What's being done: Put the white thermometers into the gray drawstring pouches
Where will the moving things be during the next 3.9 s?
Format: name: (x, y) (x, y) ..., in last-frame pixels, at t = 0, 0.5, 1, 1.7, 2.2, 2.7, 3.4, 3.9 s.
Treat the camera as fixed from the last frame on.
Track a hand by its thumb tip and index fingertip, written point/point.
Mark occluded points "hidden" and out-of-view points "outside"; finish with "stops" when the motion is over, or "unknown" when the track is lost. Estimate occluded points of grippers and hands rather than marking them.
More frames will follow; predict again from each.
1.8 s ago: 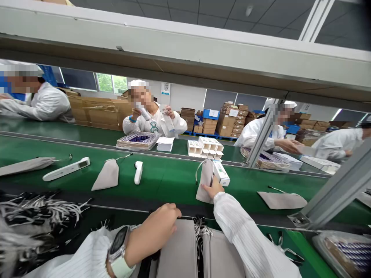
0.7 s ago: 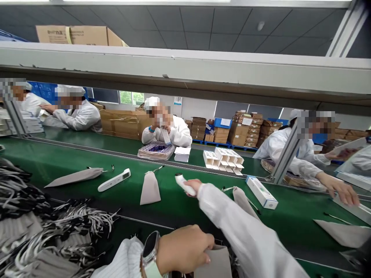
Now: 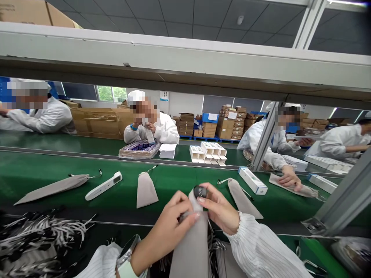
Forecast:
gray drawstring pouch: (191, 244) (187, 247) (201, 249) (221, 187) (318, 192) stops
white thermometer: (104, 186) (104, 186) (104, 186) (104, 186) (104, 186) (139, 193) (216, 198) hidden
gray drawstring pouch: hidden hidden hidden (198, 266) (198, 266) (199, 264) (201, 259) (197, 253)
left hand: (197, 212)/(192, 223) (191, 218)/(190, 217) (189, 227)/(185, 254) (184, 246)/(194, 246) (185, 241)/(191, 244) (184, 243)/(189, 243) (199, 226)/(190, 236) (195, 210)/(193, 220)
right hand: (200, 198)/(199, 190) (200, 202)/(195, 195) (213, 190)/(204, 194) (223, 187)/(225, 182) (205, 188)/(206, 182) (153, 187)/(155, 190) (207, 185)/(212, 170) (199, 206)/(196, 213)

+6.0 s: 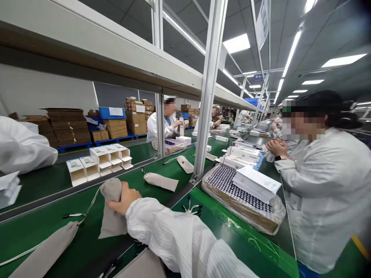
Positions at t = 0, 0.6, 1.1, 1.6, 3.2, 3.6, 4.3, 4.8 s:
gray drawstring pouch: (112, 208) (134, 199) stops
right hand: (105, 206)/(120, 188) outside outside outside outside outside outside outside

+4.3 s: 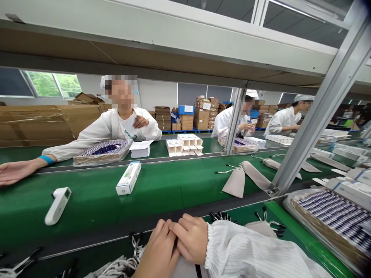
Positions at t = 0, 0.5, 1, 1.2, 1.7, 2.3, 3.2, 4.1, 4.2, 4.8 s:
white thermometer: (57, 205) (57, 205) (57, 205) (57, 205) (57, 205) (100, 200) hidden hidden hidden hidden
gray drawstring pouch: (184, 269) (184, 269) (180, 264) (179, 264) (165, 272) (160, 260) (172, 243) (184, 244) (182, 248) (193, 186)
left hand: (175, 244)/(180, 230) (175, 242)/(181, 235) (179, 241)/(181, 238) (179, 235)/(176, 247) (178, 238)/(180, 244) (176, 237)/(180, 237) (165, 215)/(166, 224) unknown
right hand: (180, 239)/(170, 230) (180, 240)/(171, 230) (179, 249)/(172, 228) (177, 240)/(179, 237) (172, 197)/(175, 207) (129, 199)/(134, 184) (172, 203)/(170, 198) (199, 170)/(197, 179) (191, 177)/(188, 186) (190, 174)/(197, 167)

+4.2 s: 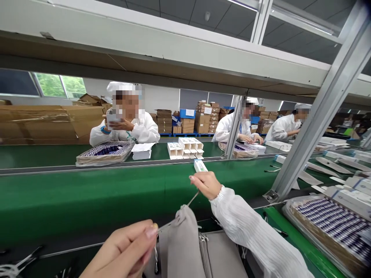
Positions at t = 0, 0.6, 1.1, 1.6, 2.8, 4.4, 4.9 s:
gray drawstring pouch: (181, 245) (193, 187) (187, 188) (245, 178) stops
right hand: (192, 178)/(188, 187) (191, 175)/(197, 169) (181, 200)/(181, 187) (180, 235)/(179, 229) (177, 235)/(182, 238) (178, 233)/(185, 235) (182, 211)/(182, 200)

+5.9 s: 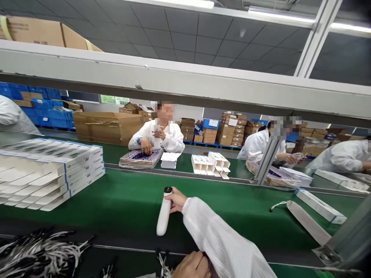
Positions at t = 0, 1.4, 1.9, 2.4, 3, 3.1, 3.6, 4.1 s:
gray drawstring pouch: hidden hidden (221, 217) (282, 268) stops
left hand: (207, 270)/(210, 268) (184, 218)/(190, 233) unknown
right hand: (164, 196)/(166, 191) (205, 225)/(198, 225) (218, 212)/(222, 204) (218, 220)/(213, 212) outside/(199, 263) outside/(199, 263) (200, 276)/(196, 255) (202, 268)/(202, 252)

